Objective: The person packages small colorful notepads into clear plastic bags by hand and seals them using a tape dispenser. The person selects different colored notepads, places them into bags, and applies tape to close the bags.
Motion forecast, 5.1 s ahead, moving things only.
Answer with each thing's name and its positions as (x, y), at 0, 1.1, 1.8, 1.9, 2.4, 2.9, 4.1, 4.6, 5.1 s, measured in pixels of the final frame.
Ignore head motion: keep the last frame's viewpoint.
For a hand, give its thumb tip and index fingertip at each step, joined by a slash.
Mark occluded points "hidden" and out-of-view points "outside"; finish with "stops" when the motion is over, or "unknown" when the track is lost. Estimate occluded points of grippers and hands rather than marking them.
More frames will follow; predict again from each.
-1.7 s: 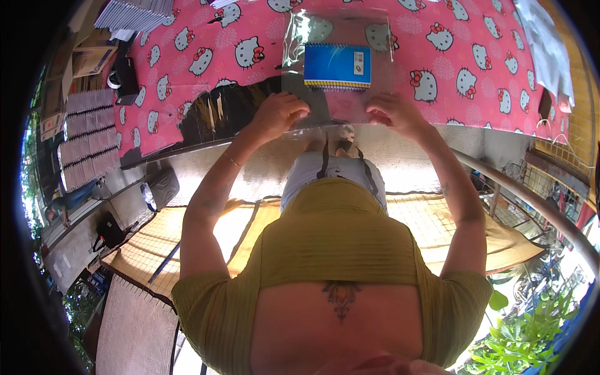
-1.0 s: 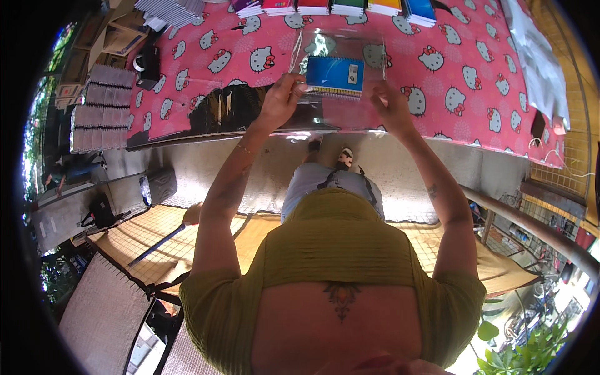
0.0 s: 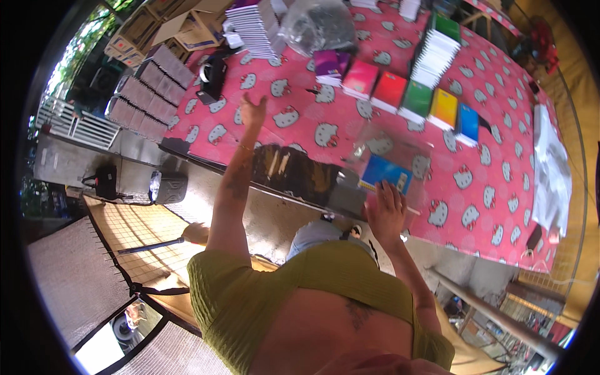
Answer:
black tape dispenser: (212, 78) (281, 82) (283, 89) stops
left hand: (271, 97)/(252, 94) (292, 103)/(268, 105) (306, 131)/(304, 129) (343, 148)/(342, 144) (388, 141)/(402, 124) (395, 143)/(413, 123) (381, 180)/(393, 160) (387, 169)/(384, 170) (378, 182)/(363, 172)
right hand: (370, 204)/(381, 185) (377, 203)/(383, 188) (374, 200)/(380, 185) (373, 200)/(379, 185) (373, 199)/(378, 184) (374, 200)/(378, 184) (392, 197)/(396, 182) (392, 197)/(393, 184) (383, 194)/(390, 179)

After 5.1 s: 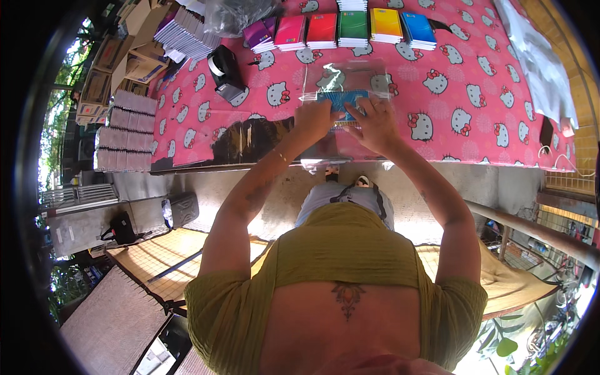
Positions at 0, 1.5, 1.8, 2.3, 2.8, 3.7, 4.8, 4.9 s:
stack of spiral notepads: (343, 107) (324, 92) (331, 93) (345, 93) stops
clear plastic wrapper: (345, 105) (319, 89) (327, 90) (342, 90) (346, 89) (350, 91) (339, 91) (344, 93)
left hand: (342, 116)/(325, 112) (224, 95)/(222, 93) (301, 82)/(305, 73) (329, 79)/(332, 75) (335, 73)/(333, 51) (343, 83)/(339, 65) (317, 76)/(313, 69) (343, 85)/(339, 73)
right hand: (349, 125)/(350, 106) (322, 96)/(320, 77) (324, 97)/(324, 78) (360, 111)/(359, 85) (356, 88)/(355, 72) (353, 89)/(357, 73) stops

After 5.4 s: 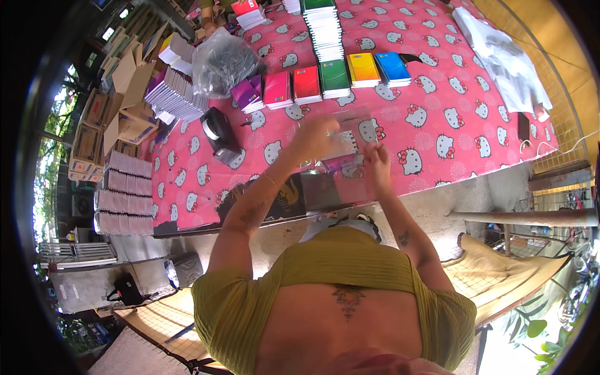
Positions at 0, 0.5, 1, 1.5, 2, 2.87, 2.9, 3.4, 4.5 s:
stack of spiral notepads: (339, 148) (334, 148) (305, 153) (297, 156) (306, 151) (329, 156) (328, 157) (323, 155) (309, 158)
clear plastic wrapper: (339, 147) (330, 147) (301, 152) (292, 154) (305, 150) (328, 154) (327, 155) (323, 154) (305, 158)
left hand: (342, 143)/(333, 130) (321, 166)/(311, 142) (217, 156)/(213, 156) (235, 153)/(234, 149) (313, 142)/(318, 136) (332, 146)/(335, 127) (331, 148)/(335, 128) (338, 149)/(333, 141) (216, 154)/(217, 156)
right hand: (360, 150)/(361, 144) (345, 161)/(344, 134) (331, 154)/(327, 139) (325, 161)/(323, 144) (345, 160)/(351, 133) (339, 144)/(336, 122) (342, 149)/(337, 125) (344, 153)/(345, 133) (347, 144)/(348, 130)

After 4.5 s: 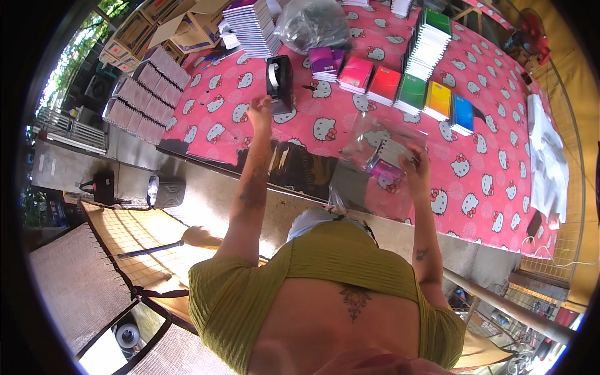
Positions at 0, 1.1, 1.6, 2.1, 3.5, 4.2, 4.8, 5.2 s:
stack of spiral notepads: (391, 157) (393, 158) (366, 147) (184, 114) (184, 100) stops
clear plastic wrapper: (388, 156) (394, 155) (366, 147) (184, 114) (184, 100) stops
blue notepad: hidden hidden hidden hidden (463, 126) (392, 187) stops
yellow notepad: hidden hidden hidden hidden (461, 112) (394, 154) stops
green notepad: hidden hidden hidden hidden hidden (415, 93) (391, 157) (395, 165)
red notepad: hidden hidden hidden hidden (391, 81) (391, 81) (366, 140) (375, 153)
left hand: (270, 97)/(270, 99) (395, 146)/(385, 142) (358, 161)/(352, 133) (201, 114)/(207, 116) (446, 89)/(443, 85) (389, 120)/(388, 110) (380, 109)/(374, 107) (352, 87)/(357, 73)
right hand: (401, 159)/(408, 148) (398, 159)/(411, 141) (406, 178)/(408, 168) (407, 177)/(408, 166) (460, 152)/(465, 138) (415, 144)/(418, 134) (394, 178)/(391, 168) (383, 111)/(382, 106)

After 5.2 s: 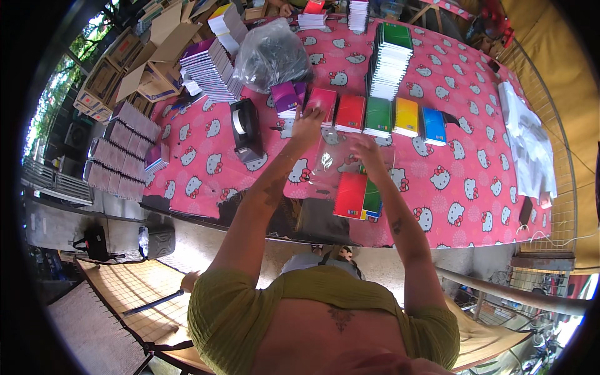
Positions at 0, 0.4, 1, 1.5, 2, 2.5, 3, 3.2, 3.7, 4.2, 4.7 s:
pink notepad: (321, 103) (372, 153) (342, 214) (342, 214) (342, 214) hidden hidden hidden hidden hidden hidden
yellow notepad: (406, 115) (406, 115) (415, 119) (362, 197) (355, 212) (355, 212) hidden hidden hidden hidden hidden
green notepad: (378, 114) (378, 114) (378, 114) (384, 141) (362, 186) hidden hidden hidden hidden hidden hidden
blue notepad: (433, 124) (433, 124) (433, 124) (433, 124) (436, 124) (381, 193) hidden hidden hidden hidden hidden
purple notepad: (284, 97) (284, 97) (284, 97) (284, 97) (284, 93) (364, 188) (360, 184) (386, 194) hidden hidden hidden
stack of spiral notepads: hidden hidden hidden hidden hidden hidden (359, 194) (384, 200) (424, 214) (420, 213) (428, 217)
left hand: (321, 121)/(324, 106) (321, 125)/(324, 108) (394, 153)/(379, 154) (362, 158)/(374, 149) (279, 104)/(261, 98) (352, 192)/(349, 167) (355, 188)/(355, 179) (351, 210)/(359, 183) (412, 227)/(417, 189) (411, 225)/(416, 197) (423, 232)/(431, 197)
right hand: (355, 142)/(354, 136) (378, 159)/(375, 147) (410, 138)/(410, 126) (387, 190)/(379, 181) (427, 138)/(430, 125) (392, 192)/(392, 186) (363, 187)/(371, 180) (386, 196)/(379, 192) (421, 230)/(439, 203) (407, 220)/(429, 203) (410, 222)/(427, 202)

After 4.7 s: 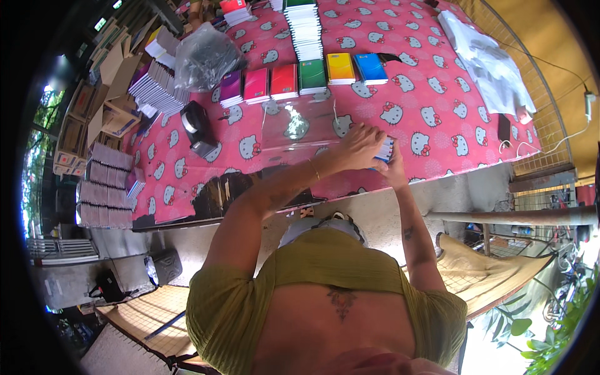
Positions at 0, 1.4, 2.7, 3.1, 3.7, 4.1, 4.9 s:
stack of spiral notepads: (381, 150) (300, 139) stops
left hand: (383, 169)/(379, 131) (275, 166)/(277, 163) (298, 119)/(302, 115) (299, 143)/(302, 135) (248, 148)/(243, 138) (198, 142)/(199, 141) (301, 141)/(285, 144)
right hand: (367, 163)/(379, 138) (334, 158)/(334, 158) (295, 167)/(295, 146) (298, 164)/(298, 145) (316, 149)/(310, 135) (316, 151)/(311, 136) (307, 153)/(306, 137)

